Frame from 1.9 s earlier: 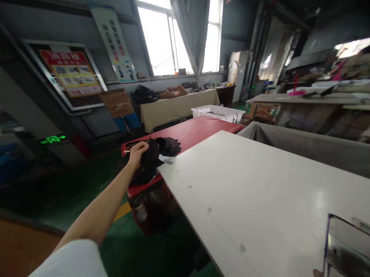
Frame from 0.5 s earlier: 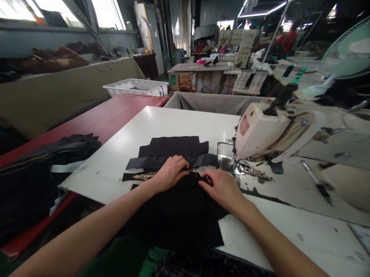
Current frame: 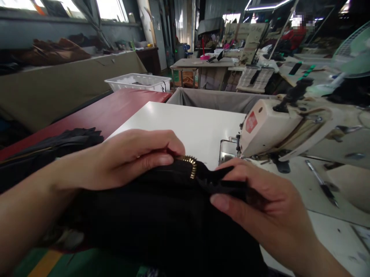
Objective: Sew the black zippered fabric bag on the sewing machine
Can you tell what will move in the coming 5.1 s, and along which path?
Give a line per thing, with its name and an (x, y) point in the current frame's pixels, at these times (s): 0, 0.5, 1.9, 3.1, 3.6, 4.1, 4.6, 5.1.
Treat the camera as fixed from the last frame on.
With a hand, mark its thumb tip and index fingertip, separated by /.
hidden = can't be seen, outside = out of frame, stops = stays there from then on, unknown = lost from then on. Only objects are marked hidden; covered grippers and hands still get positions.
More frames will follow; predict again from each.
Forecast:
black zippered fabric bag: (171, 215) (192, 203) (198, 211) (196, 214) (196, 216) (193, 219) (189, 222) (185, 222)
left hand: (176, 159)/(186, 162) (216, 178)/(213, 176) (229, 181)/(229, 187) (223, 180)/(220, 184) (224, 182)/(220, 185) (226, 189)/(222, 193) (225, 194)/(222, 197) (220, 191)/(216, 190)
right hand: (209, 184)/(213, 187) (226, 185)/(226, 193) (232, 187)/(233, 180) (233, 189)/(234, 185) (244, 192)/(238, 195) (233, 201)/(229, 190) (227, 205)/(223, 201) (223, 198)/(221, 196)

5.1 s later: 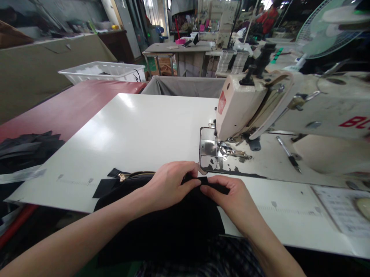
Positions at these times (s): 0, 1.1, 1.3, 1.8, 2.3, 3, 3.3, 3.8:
black zippered fabric bag: (162, 219) (182, 170) (182, 171) (182, 169) (181, 165) (180, 155) (179, 148) (178, 152)
left hand: (198, 179)/(194, 180) (214, 150)/(212, 151) (214, 149)/(213, 150) (215, 148)/(215, 147) (215, 146)/(214, 141) (217, 169)/(218, 169) (209, 172)/(221, 164) (211, 177)/(220, 168)
right hand: (200, 186)/(199, 184) (225, 174)/(216, 158) (224, 175)/(216, 158) (223, 172)/(216, 156) (222, 171)/(216, 156) (230, 164)/(231, 166) (229, 172)/(225, 159) (227, 173)/(218, 157)

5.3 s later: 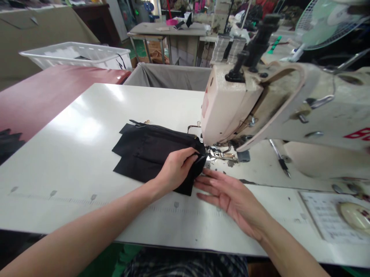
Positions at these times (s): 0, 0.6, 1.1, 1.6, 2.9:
black zippered fabric bag: (159, 155) (161, 154) (163, 155) (162, 156) (159, 142)
left hand: (197, 157)/(201, 160) (203, 176)/(209, 174) (208, 178)/(208, 176) (206, 179)/(207, 180) (196, 147)/(197, 143)
right hand: (210, 177)/(203, 172) (203, 173)/(199, 175) (210, 177)/(205, 177) (215, 177)/(209, 169) (217, 173)/(206, 163)

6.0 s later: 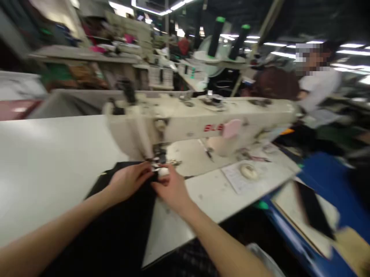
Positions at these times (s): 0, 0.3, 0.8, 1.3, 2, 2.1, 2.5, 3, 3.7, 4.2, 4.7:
black zippered fabric bag: (119, 219) (96, 252) (100, 245) (111, 239) (118, 236) (115, 231) (107, 224) (105, 229) stops
right hand: (156, 180)/(161, 168) (151, 189)/(150, 179) (146, 195)/(147, 181) (147, 187)/(149, 173) (148, 183)/(150, 173) (151, 186)/(153, 174) (136, 230)/(130, 236) (136, 254)/(138, 243) (130, 274)/(128, 248) (131, 273)/(125, 271) outside/(136, 251)

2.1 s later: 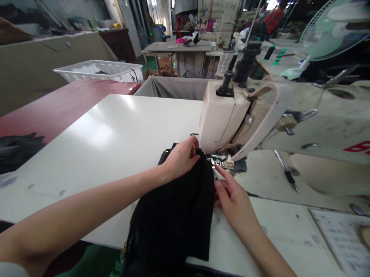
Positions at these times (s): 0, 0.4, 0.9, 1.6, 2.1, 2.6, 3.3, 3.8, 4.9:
black zippered fabric bag: (172, 208) (171, 200) (170, 206) (169, 207) (170, 208) (170, 208) (171, 187) (177, 163) (174, 151)
left hand: (196, 160)/(199, 155) (175, 270)/(184, 204) (182, 269)/(190, 230) (180, 253)/(192, 236) outside/(196, 272) outside (188, 226)/(200, 212) (185, 203)/(202, 196) (194, 171)/(200, 157)
right hand: (212, 184)/(211, 170) (195, 227)/(185, 223) (195, 257)/(192, 238) (187, 274)/(186, 240) (188, 273)/(181, 262) outside/(191, 247) (210, 241)/(195, 230) (218, 205)/(201, 195) (227, 194)/(218, 176)

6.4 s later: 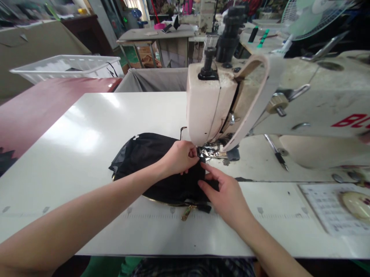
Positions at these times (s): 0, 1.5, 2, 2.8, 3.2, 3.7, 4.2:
black zippered fabric bag: (161, 168) (160, 169) (160, 166) (157, 164) (158, 160) stops
left hand: (198, 160)/(196, 162) (195, 152)/(195, 150) (201, 187)/(199, 181) (193, 184)/(196, 179) (193, 180)/(199, 180) (199, 186)/(202, 186) (199, 188)/(202, 185)
right hand: (201, 181)/(199, 164) (204, 172)/(205, 157) (212, 176)/(210, 159) (202, 189)/(202, 176) (195, 181)/(194, 180) (197, 182)/(197, 183) (199, 181)/(207, 172)

